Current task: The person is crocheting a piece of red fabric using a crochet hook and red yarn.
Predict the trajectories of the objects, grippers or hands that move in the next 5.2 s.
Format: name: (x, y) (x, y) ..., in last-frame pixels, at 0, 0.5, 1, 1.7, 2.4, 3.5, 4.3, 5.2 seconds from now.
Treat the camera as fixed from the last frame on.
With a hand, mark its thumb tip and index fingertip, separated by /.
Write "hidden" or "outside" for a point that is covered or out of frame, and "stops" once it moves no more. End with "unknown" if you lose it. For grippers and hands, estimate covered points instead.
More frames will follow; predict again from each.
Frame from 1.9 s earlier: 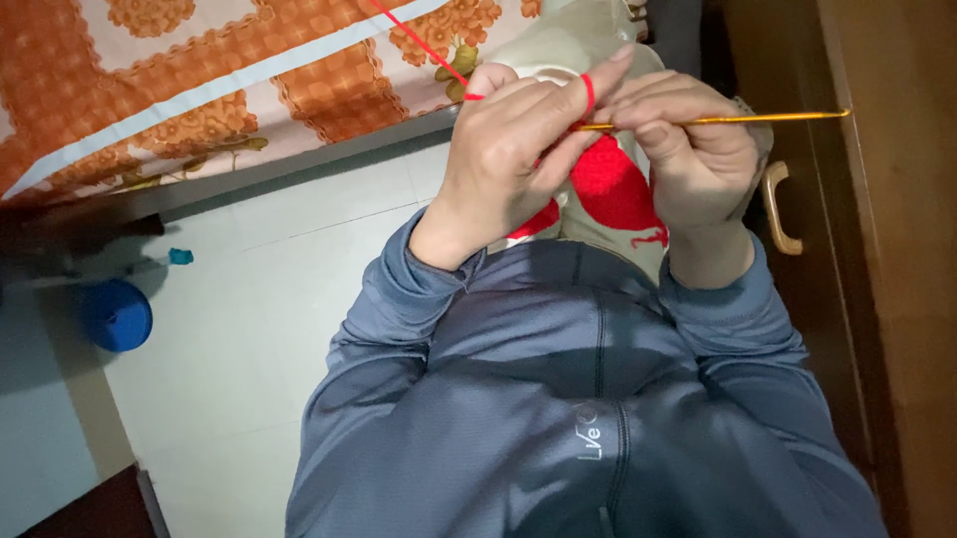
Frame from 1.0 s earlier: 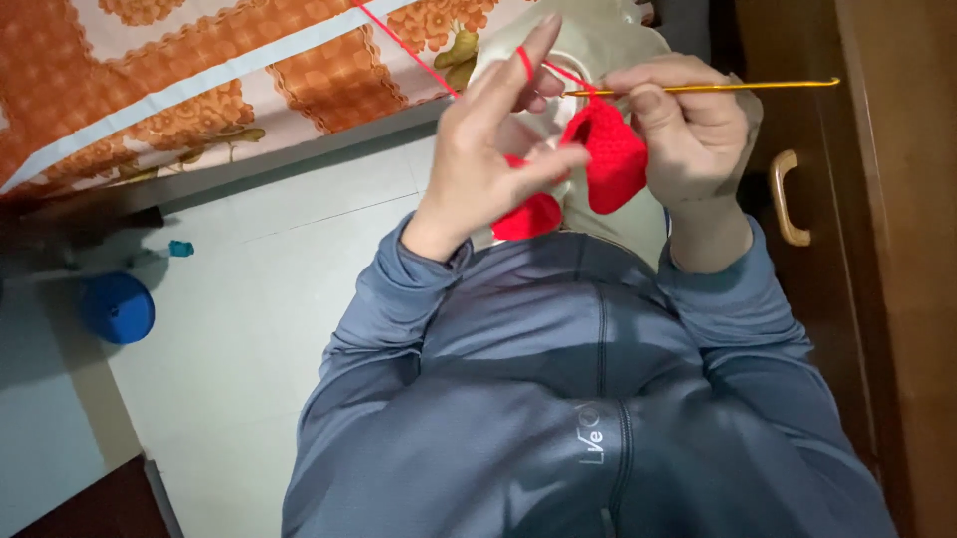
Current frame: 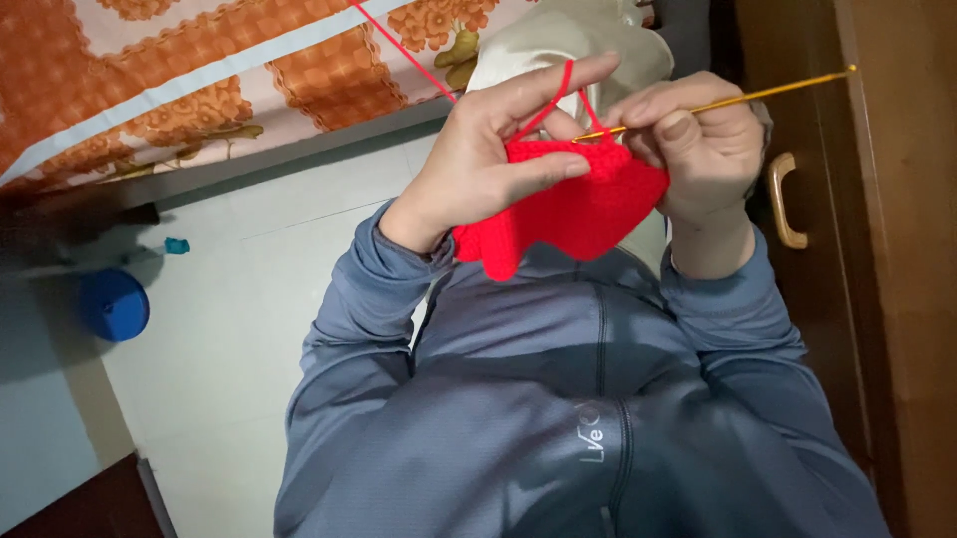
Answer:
gold crochet hook: (715, 105) (742, 78) (756, 90) (702, 189) (787, 149) (713, 157) (733, 99) (754, 166)
red crocheted fabric: (568, 206) (556, 203) (562, 197) (591, 167) (567, 200) (607, 158) (610, 201) (557, 230)
left hand: (590, 160)/(605, 58) (573, 160)/(607, 55) (564, 157)/(606, 56) (603, 111)/(596, 11) (602, 138)/(619, 45) (603, 99)/(627, 51) (615, 129)/(624, 51) (582, 149)/(614, 94)
right hand: (669, 119)/(632, 121) (689, 100)/(650, 109) (680, 112)/(645, 112) (659, 124)/(646, 112) (728, 142)/(687, 134) (656, 93)/(655, 88) (694, 97)/(693, 80) (683, 133)/(663, 132)

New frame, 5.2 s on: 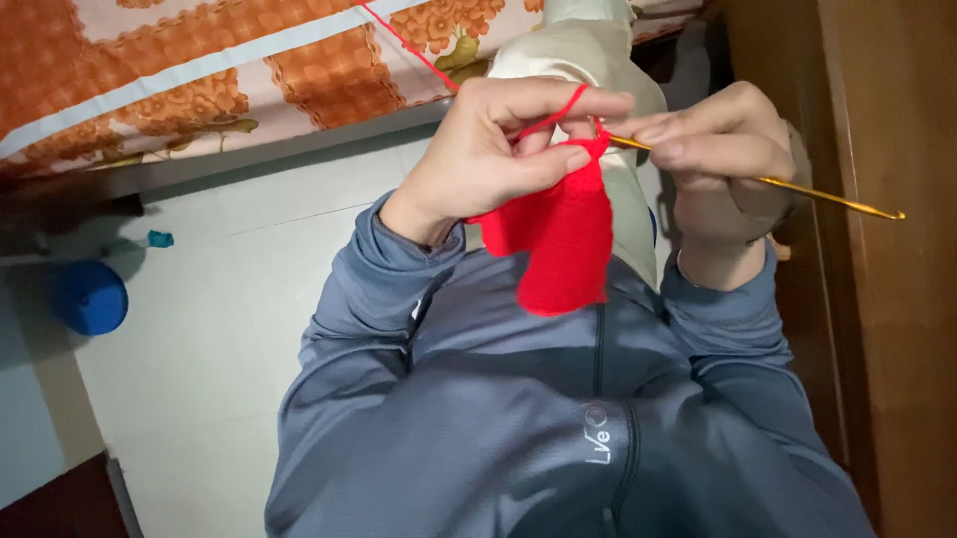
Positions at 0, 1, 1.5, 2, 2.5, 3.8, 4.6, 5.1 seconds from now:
gold crochet hook: (752, 176) (751, 117) (757, 155) (698, 182) (718, 195) (730, 196) (709, 109) (668, 92)
red crocheted fabric: (561, 232) (529, 237) (566, 206) (603, 180) (596, 227) (561, 229) (561, 225) (557, 189)
left hand: (588, 154)/(621, 102) (579, 167)/(630, 130) (597, 142)/(628, 82) (604, 131)/(617, 66) (622, 152)/(633, 78) (581, 145)/(626, 88) (574, 140)/(631, 91) (568, 103)/(588, 88)
right hand: (686, 143)/(666, 142) (680, 127)/(665, 128) (684, 143)/(671, 136) (667, 153)/(660, 145) (670, 159)/(669, 152) (660, 155)/(647, 159) (670, 117)/(671, 107) (594, 122)/(619, 75)

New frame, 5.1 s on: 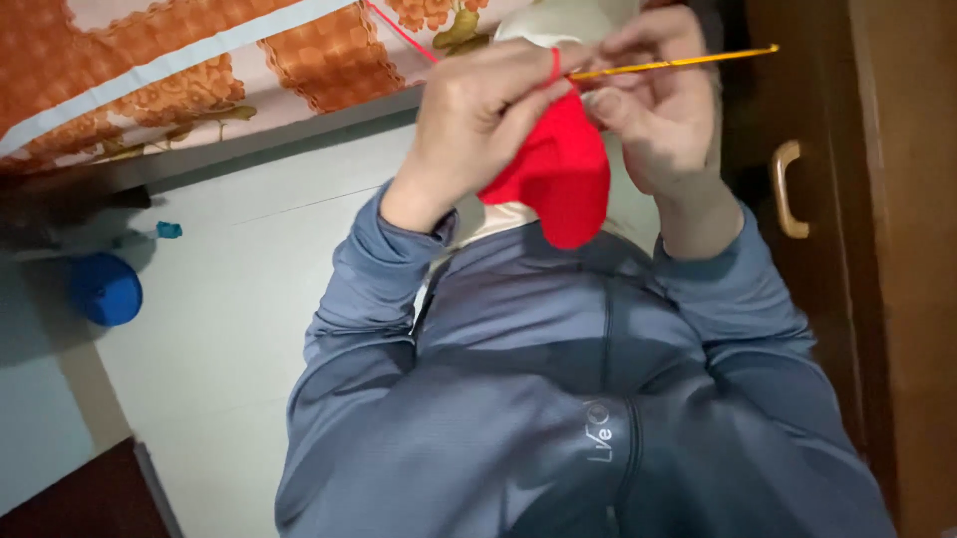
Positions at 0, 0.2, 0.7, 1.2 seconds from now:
gold crochet hook: (673, 63) (620, 80) (572, 42) (582, 59)
red crocheted fabric: (556, 172) (538, 182) (536, 138) (516, 147)
left hand: (565, 79)/(586, 61) (541, 71)/(562, 56) (523, 61)/(538, 45) (531, 61)/(544, 53)
right hand: (594, 98)/(621, 46) (565, 138)/(547, 134) (576, 70)/(585, 53) (541, 152)/(514, 139)

